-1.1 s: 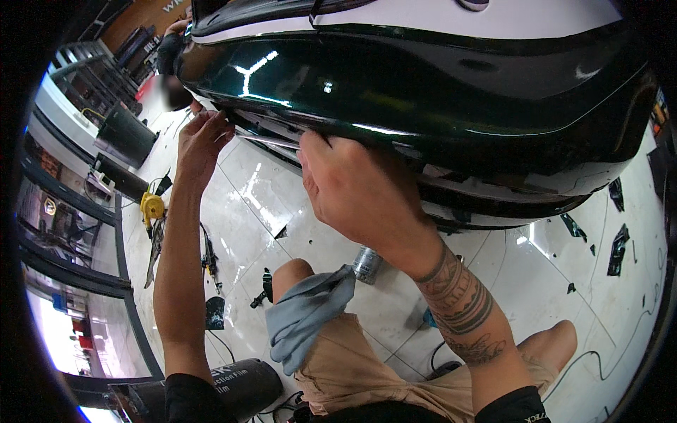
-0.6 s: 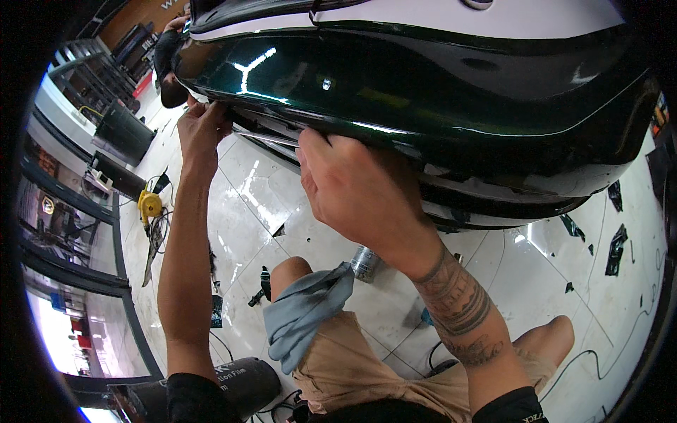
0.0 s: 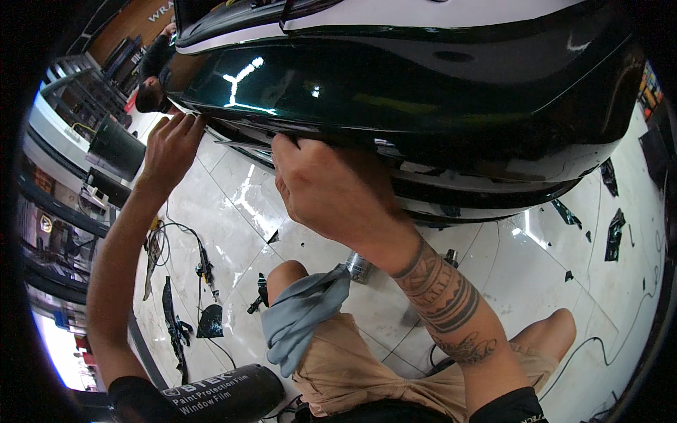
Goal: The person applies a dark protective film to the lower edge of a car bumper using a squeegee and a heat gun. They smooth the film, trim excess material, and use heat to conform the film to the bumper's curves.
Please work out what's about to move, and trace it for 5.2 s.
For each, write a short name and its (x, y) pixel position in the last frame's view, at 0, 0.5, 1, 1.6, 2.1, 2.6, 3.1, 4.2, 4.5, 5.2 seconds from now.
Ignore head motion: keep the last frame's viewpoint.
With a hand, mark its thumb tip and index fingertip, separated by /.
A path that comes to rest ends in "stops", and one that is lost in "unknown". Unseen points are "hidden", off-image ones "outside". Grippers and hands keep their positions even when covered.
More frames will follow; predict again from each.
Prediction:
left hand: (195, 130)/(200, 114) (196, 125)/(193, 128) (190, 124)/(195, 118) (198, 123)/(202, 125) (195, 116)/(201, 116) (195, 111)/(200, 114) (194, 110)/(200, 112) (193, 112)/(199, 112) (192, 115)/(199, 115) (197, 111)/(198, 112)

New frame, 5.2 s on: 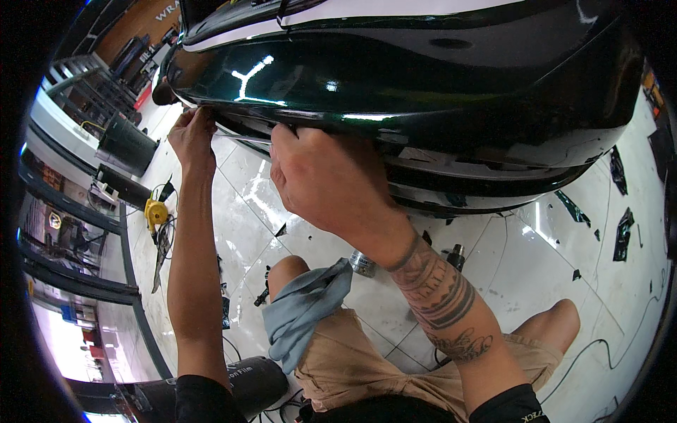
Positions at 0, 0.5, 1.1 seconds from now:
left hand: (203, 105)/(204, 107) (206, 117)/(202, 111) (208, 121)/(208, 107)

